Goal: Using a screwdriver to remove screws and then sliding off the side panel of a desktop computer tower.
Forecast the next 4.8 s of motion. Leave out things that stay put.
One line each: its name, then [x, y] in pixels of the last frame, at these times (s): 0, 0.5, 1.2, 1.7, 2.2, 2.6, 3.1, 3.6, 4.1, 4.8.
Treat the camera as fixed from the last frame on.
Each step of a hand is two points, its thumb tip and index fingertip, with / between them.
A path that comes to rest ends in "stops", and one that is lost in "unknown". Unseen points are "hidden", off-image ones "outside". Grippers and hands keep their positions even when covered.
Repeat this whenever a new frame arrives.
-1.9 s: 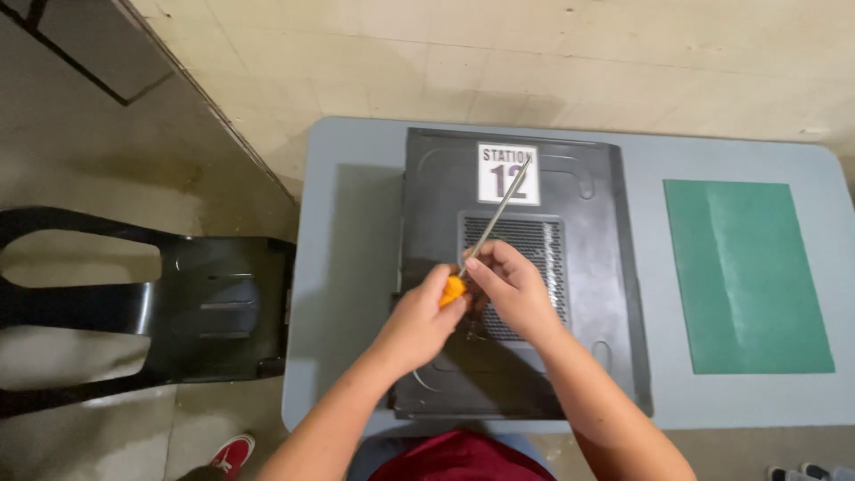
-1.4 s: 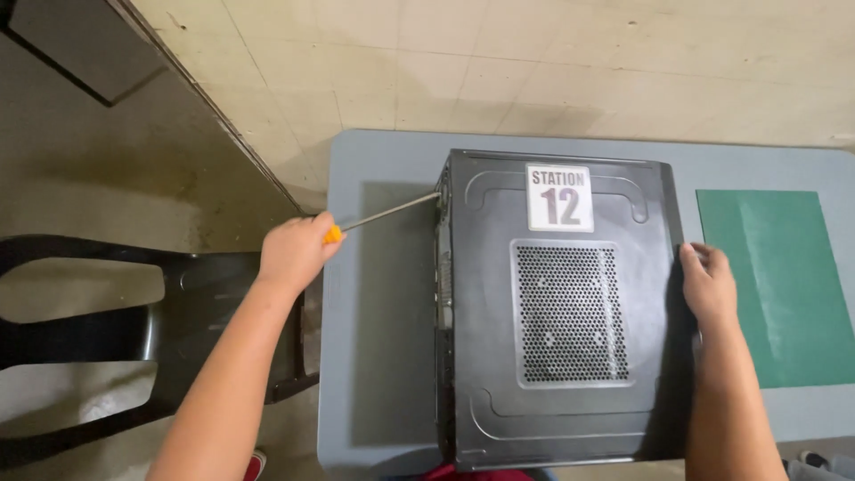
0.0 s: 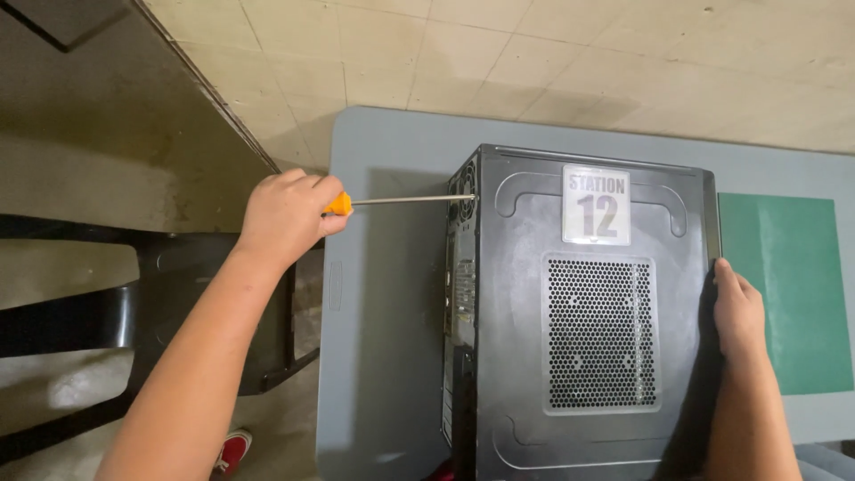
orange-handled screwdriver: [367, 203] [369, 201] [369, 185] [368, 187] [367, 196] [367, 192] [366, 202] [367, 197] [368, 192] [371, 199]
left hand: [339, 211]/[320, 206] [338, 208]/[320, 203] [316, 190]/[314, 175] [333, 191]/[321, 186] [320, 206]/[317, 215] [319, 199]/[333, 188] [325, 212]/[333, 196] [328, 199]/[334, 187] [320, 202]/[311, 189] [328, 202]/[319, 215]
right hand: [722, 263]/[709, 287] [721, 263]/[709, 286] [722, 261]/[711, 286] [722, 262]/[713, 289] [722, 264]/[713, 274] [721, 265]/[716, 297] [721, 264]/[705, 276] [718, 263]/[709, 290] [723, 266]/[729, 300] [725, 265]/[727, 301]

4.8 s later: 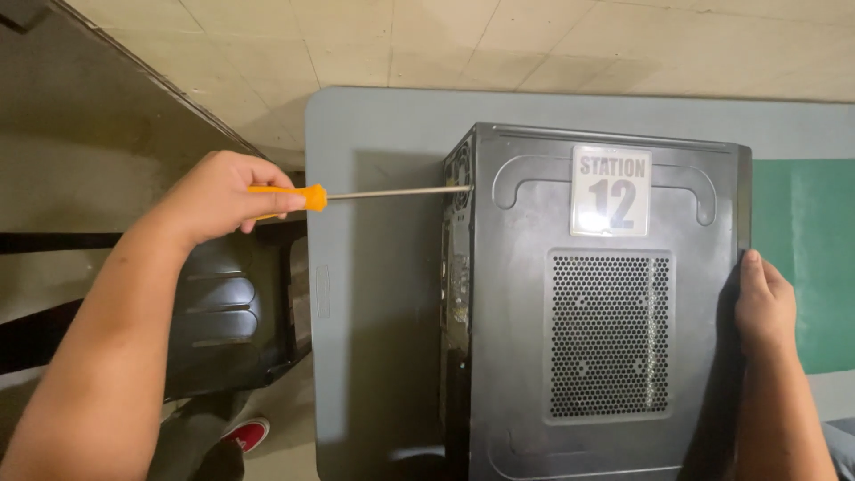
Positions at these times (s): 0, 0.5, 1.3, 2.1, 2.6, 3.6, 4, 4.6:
left hand: [301, 201]/[292, 216] [296, 214]/[288, 209] [295, 222]/[292, 212] [279, 197]/[278, 183] [275, 214]/[266, 199] [287, 238]/[273, 210] [295, 212]/[280, 198] [287, 219]/[273, 201]
right hand: [755, 254]/[753, 294] [706, 229]/[751, 209] [546, 143]/[559, 121] [504, 171]/[508, 131] [500, 167]/[506, 132] stops

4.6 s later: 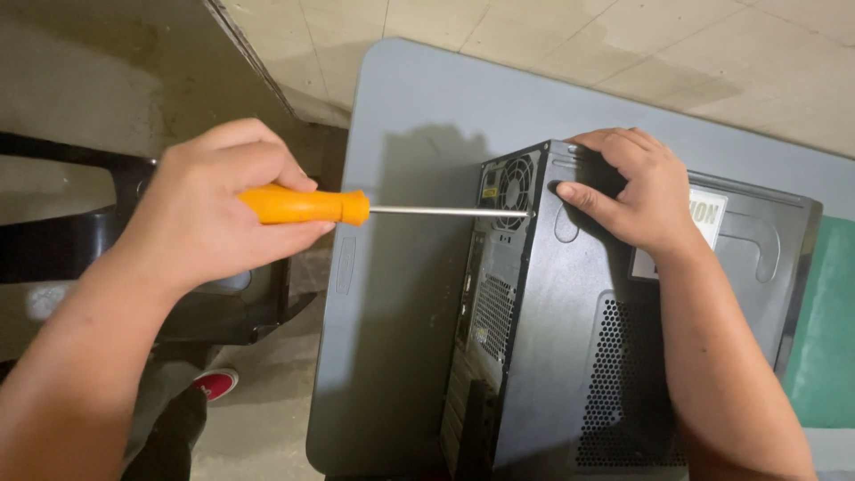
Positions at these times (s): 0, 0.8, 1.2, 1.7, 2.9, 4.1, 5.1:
left hand: [318, 225]/[305, 203] [327, 237]/[314, 206] [324, 204]/[324, 192] [321, 248]/[311, 213] [319, 201]/[308, 179] [321, 218]/[313, 205] [329, 190]/[319, 183]

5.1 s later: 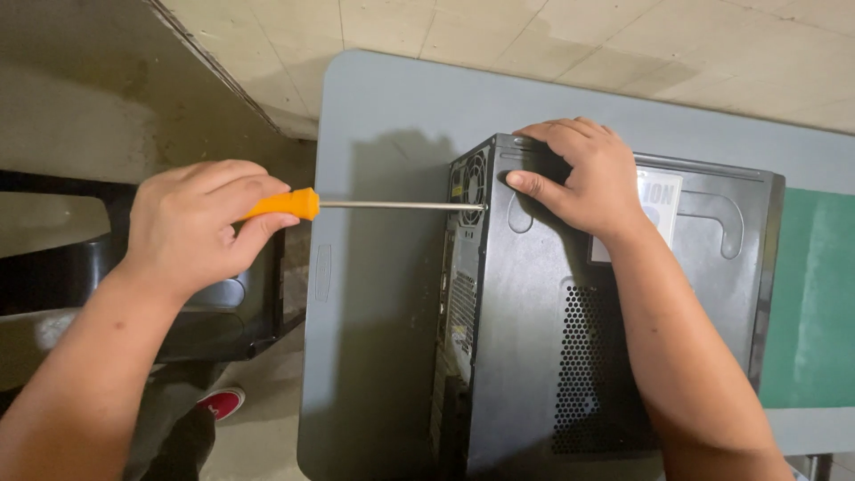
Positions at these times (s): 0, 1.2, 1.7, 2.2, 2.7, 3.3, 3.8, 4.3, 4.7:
left hand: [292, 201]/[282, 195] [295, 231]/[279, 226] [293, 238]/[265, 227] [299, 218]/[272, 242] [293, 222]/[280, 208] [286, 220]/[265, 209] [292, 235]/[266, 200] [293, 215]/[279, 203] [290, 203]/[277, 179]

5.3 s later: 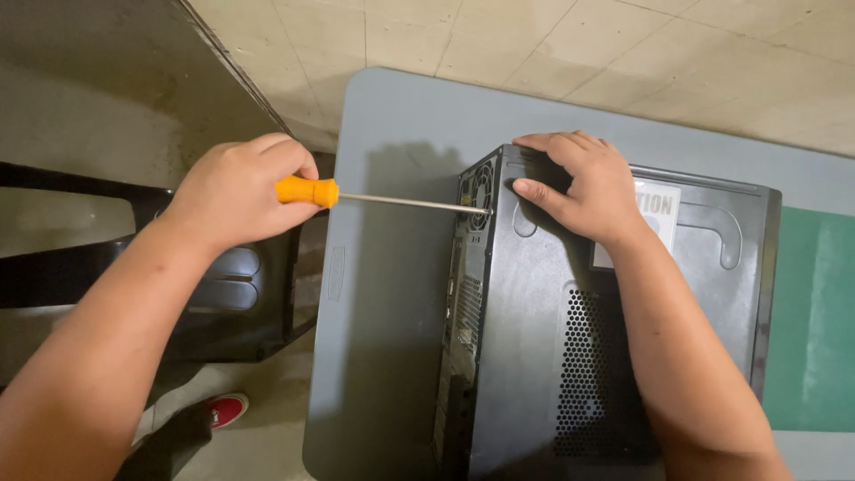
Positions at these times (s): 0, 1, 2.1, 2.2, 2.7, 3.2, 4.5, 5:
left hand: [316, 205]/[306, 180] [314, 208]/[301, 189] [315, 211]/[308, 184] [317, 212]/[296, 191] [325, 217]/[302, 203] [319, 235]/[298, 206] [328, 214]/[299, 237] [319, 222]/[309, 211]
right hand: [511, 182]/[521, 143] [513, 183]/[520, 143] [484, 178]/[479, 185] [472, 193]/[479, 207] [484, 218]/[489, 216] [487, 225]/[487, 218] [467, 199]/[485, 216] [469, 194]/[479, 208]

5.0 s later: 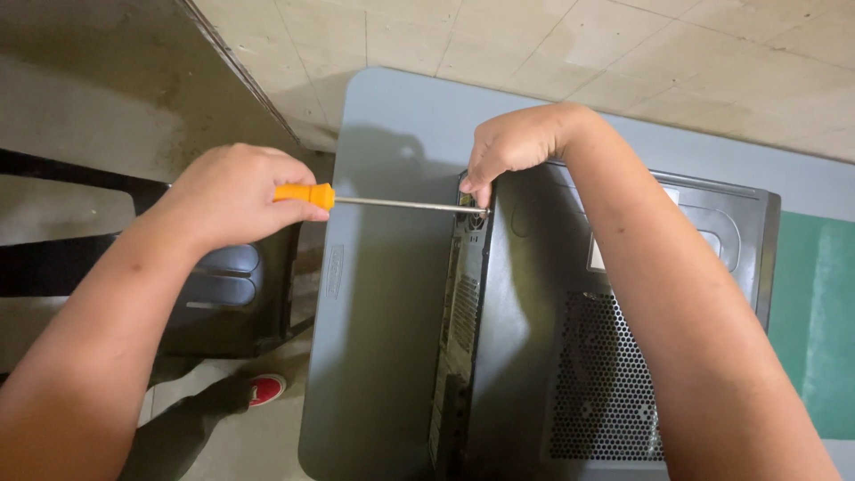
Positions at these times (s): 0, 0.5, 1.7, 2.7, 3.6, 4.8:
orange-handled screwdriver: [355, 200] [357, 219] [359, 214] [359, 192] stops
left hand: [318, 212]/[308, 201] [327, 229]/[319, 231] [331, 213]/[313, 235] [332, 197]/[310, 192] [328, 195]/[312, 183] [328, 199]/[311, 177]
right hand: [466, 187]/[477, 202] [467, 194]/[478, 204] [479, 211]/[481, 209] stops

